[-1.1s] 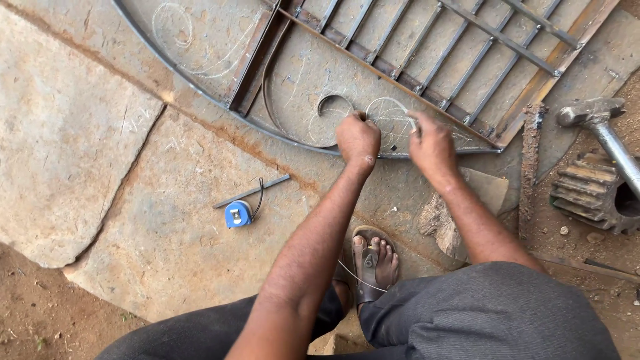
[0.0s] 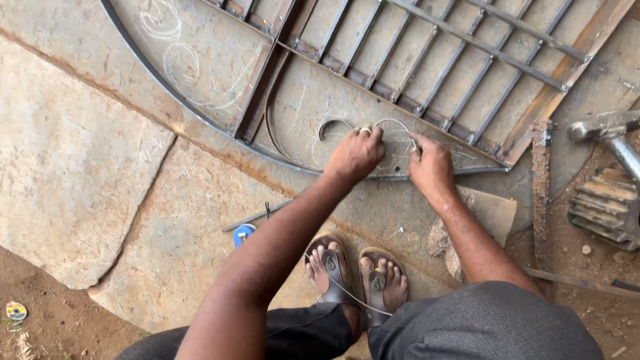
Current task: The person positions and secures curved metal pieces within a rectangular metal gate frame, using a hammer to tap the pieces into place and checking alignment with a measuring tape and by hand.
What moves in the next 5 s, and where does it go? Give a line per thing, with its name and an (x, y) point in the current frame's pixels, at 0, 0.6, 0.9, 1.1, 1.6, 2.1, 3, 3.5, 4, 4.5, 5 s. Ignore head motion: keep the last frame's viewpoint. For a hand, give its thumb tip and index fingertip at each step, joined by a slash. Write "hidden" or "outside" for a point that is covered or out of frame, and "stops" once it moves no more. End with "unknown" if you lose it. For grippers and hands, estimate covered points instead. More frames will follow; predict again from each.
thin white wire: (405, 128) (376, 315) (372, 331) (544, 274) (411, 152) (400, 126) (399, 132) (401, 131) (412, 152) (410, 137) (402, 143)
left hand: (378, 147)/(372, 150) (334, 202)/(353, 199) (301, 283)/(317, 256) (326, 265)/(328, 255) (375, 177)/(373, 174) (370, 155)/(367, 147) (379, 169)/(381, 162) (376, 172)/(388, 163) (380, 170)/(389, 162) (380, 168)/(385, 164) (380, 168)/(381, 164)
right hand: (413, 146)/(411, 129) (478, 193)/(469, 180) (432, 239)/(423, 213) (399, 274)/(383, 249) (429, 154)/(424, 149) (408, 131)/(405, 124) (410, 141)/(407, 133) (417, 165)/(424, 141) (425, 180)/(426, 173) (412, 168)/(414, 155) (404, 167)/(406, 158)

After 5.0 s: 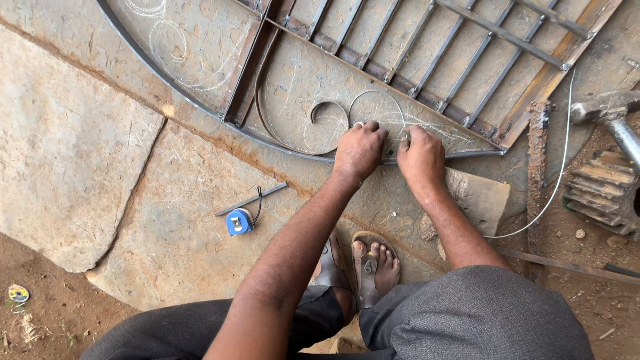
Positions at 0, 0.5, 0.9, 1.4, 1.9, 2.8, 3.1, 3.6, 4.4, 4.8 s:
thin white wire: (402, 114) (404, 116) (405, 110) (421, 143) (429, 140) (435, 129) (439, 136) (439, 132) (445, 135) (447, 135)
left hand: (378, 142)/(379, 138) (380, 139)/(395, 110) (388, 140)/(407, 118) stops
right hand: (404, 141)/(406, 130) (407, 141)/(409, 133) (405, 147)/(407, 134) (438, 162)/(430, 150) (460, 157)/(445, 148) (461, 142)/(472, 142) (466, 148)/(475, 150) (463, 146)/(483, 151) (473, 149)/(490, 148) (476, 149)/(492, 148)

